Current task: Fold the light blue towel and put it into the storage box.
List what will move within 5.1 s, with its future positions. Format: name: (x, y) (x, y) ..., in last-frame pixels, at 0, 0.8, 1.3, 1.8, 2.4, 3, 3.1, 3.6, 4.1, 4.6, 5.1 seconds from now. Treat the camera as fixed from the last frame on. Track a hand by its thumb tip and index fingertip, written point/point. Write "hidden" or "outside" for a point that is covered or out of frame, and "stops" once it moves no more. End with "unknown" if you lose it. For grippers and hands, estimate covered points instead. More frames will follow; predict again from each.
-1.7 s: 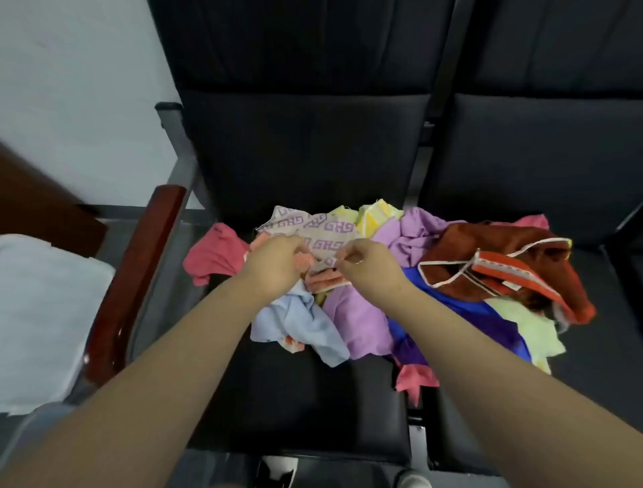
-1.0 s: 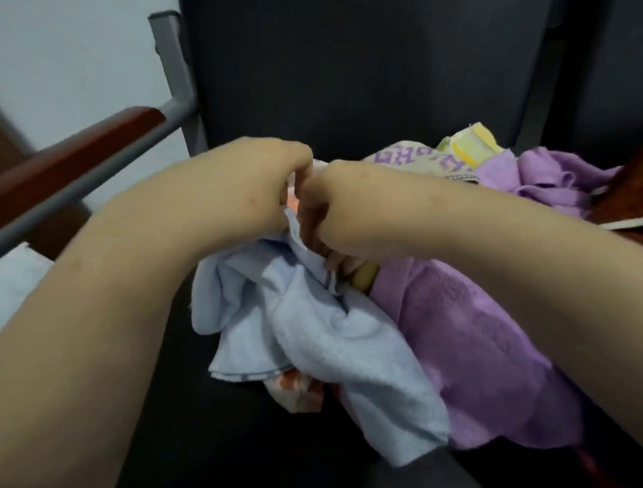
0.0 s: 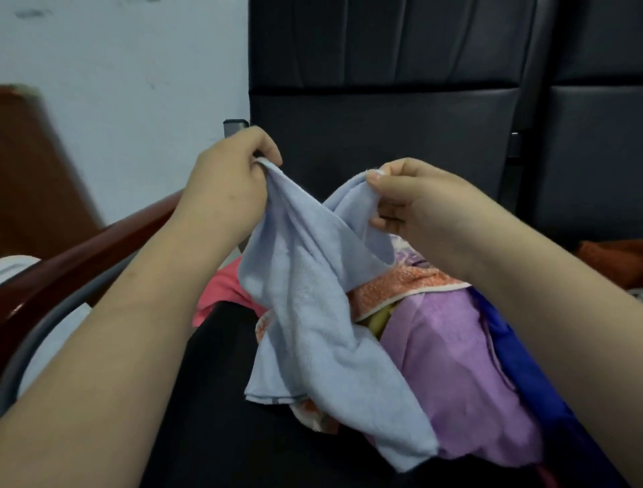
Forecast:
light blue striped towel: (321, 307) (414, 391) (436, 358) (420, 363) (396, 402) (413, 411) (421, 416) (465, 407) (493, 420) (439, 241) (449, 168)
left hand: (247, 164)/(275, 166) (379, 262)/(388, 265) (386, 380)/(406, 349) (274, 149)/(301, 161) (336, 316)/(316, 293) (299, 201)/(298, 202) (310, 190)/(307, 199) (289, 163)/(273, 90) (269, 134)/(254, 138) (287, 84)/(274, 60) (269, 29)/outside
right hand: (365, 177)/(371, 182) outside outside outside (452, 323)/(499, 265) (576, 232)/(573, 198) (637, 189)/(627, 161) outside outside outside outside

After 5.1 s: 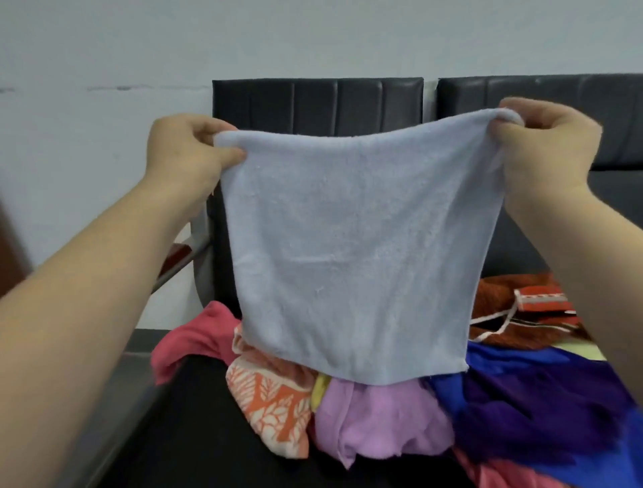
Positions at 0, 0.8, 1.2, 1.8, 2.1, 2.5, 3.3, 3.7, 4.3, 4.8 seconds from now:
light blue striped towel: (360, 252) (365, 258) (391, 266) (402, 245) (373, 369) (377, 404) (375, 455) (374, 448) (374, 444) (385, 455)
left hand: (243, 151)/(239, 132) (187, 123)/(192, 116) (171, 89)/(173, 86) (228, 211)/(233, 207) (240, 440)/(241, 447) (205, 471)/(237, 457) (285, 373)/(283, 358) (300, 361)/(303, 364) (286, 333)/(284, 321) (274, 330)/(281, 339)
right hand: (496, 122)/(496, 101) (606, 68)/(580, 92) (625, 25)/(609, 69) (587, 210)/(566, 218) (510, 402)/(512, 415) outside (464, 344)/(464, 337) (436, 342)/(445, 356) (450, 325)/(451, 326) (495, 293)/(491, 297)

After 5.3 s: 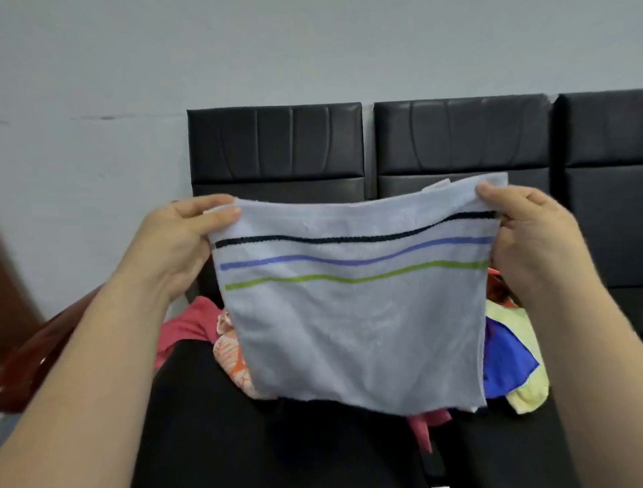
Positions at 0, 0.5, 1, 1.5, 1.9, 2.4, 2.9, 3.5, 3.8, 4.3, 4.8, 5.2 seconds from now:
light blue striped towel: (360, 302) (360, 354) (359, 375) (343, 394) (350, 391) (351, 341) (281, 306) (147, 307) (158, 407) (149, 475) (182, 433) (180, 435)
left hand: (240, 213)/(236, 204) (255, 280)/(257, 274) (288, 292)/(293, 295) (317, 284)/(328, 293) (311, 290)/(324, 285) (305, 288)/(317, 280) (229, 230)/(226, 225) (82, 250)/(58, 249) (92, 448)/(89, 429) outside/(93, 474) (122, 402)/(119, 410) (119, 406)/(115, 416)
right hand: (479, 190)/(480, 193) (453, 243)/(453, 233) (398, 270)/(397, 268) (322, 284)/(327, 289) (319, 288)/(323, 283) (371, 238)/(358, 238) (352, 232)/(340, 224) (200, 242)/(204, 229) (226, 392)/(223, 377) (221, 432)/(213, 418) (214, 373)/(221, 377) (220, 376)/(233, 377)

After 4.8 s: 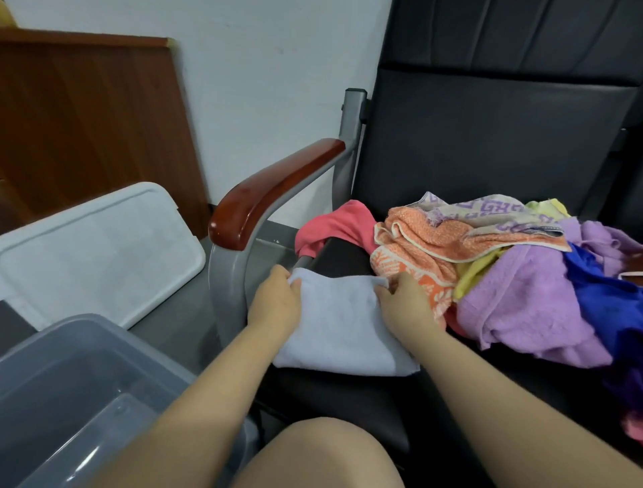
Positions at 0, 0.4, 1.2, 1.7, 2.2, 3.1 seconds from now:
light blue striped towel: (342, 324) (338, 324) (343, 350) (329, 350) (203, 345) outside
left hand: (295, 274)/(290, 281) (292, 277)/(285, 284) (285, 314)/(278, 316) (269, 316)/(285, 299) (147, 321)/(146, 287) outside
right hand: (381, 281)/(384, 287) (383, 286)/(392, 292) (366, 328)/(380, 333) (364, 299)/(373, 308) (268, 265)/(284, 278) (126, 487)/(139, 474)

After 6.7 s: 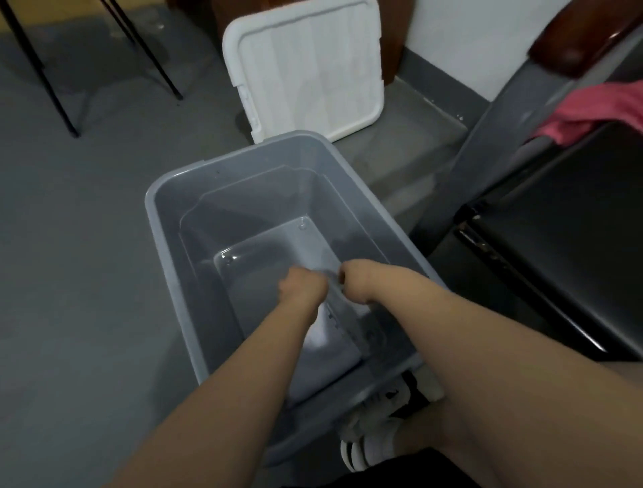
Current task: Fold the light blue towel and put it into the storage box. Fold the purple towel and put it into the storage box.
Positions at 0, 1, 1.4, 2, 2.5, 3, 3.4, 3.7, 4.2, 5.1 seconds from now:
left hand: (319, 286)/(312, 287) outside outside outside outside outside outside outside unknown
right hand: (346, 287)/(344, 281) outside outside outside unknown

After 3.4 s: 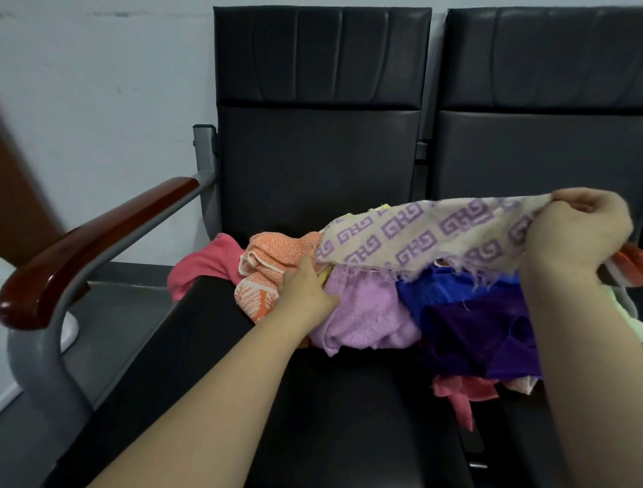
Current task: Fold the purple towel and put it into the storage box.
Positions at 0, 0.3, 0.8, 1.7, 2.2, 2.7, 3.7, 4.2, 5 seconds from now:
light purple towel: (367, 310) (366, 313) (356, 250) (324, 209) (322, 104) (346, 240) (347, 321) (342, 360) (343, 374)
beige cloth with purple pattern: (427, 236) (466, 275) stops
left hand: (336, 296)/(314, 263) (327, 291)/(327, 294) (320, 191)/(327, 191) (282, 154)/(242, 76) outside (174, 20)/outside (284, 338)/(270, 308) (288, 287)/(259, 290) (260, 310)/(275, 307)
right hand: (561, 221)/(552, 193) (423, 239)/(414, 228) (388, 283)/(392, 278) (402, 196)/(407, 200) outside (517, 6)/outside (417, 360)/(423, 349) (405, 267)/(420, 272) (416, 338)/(436, 301)

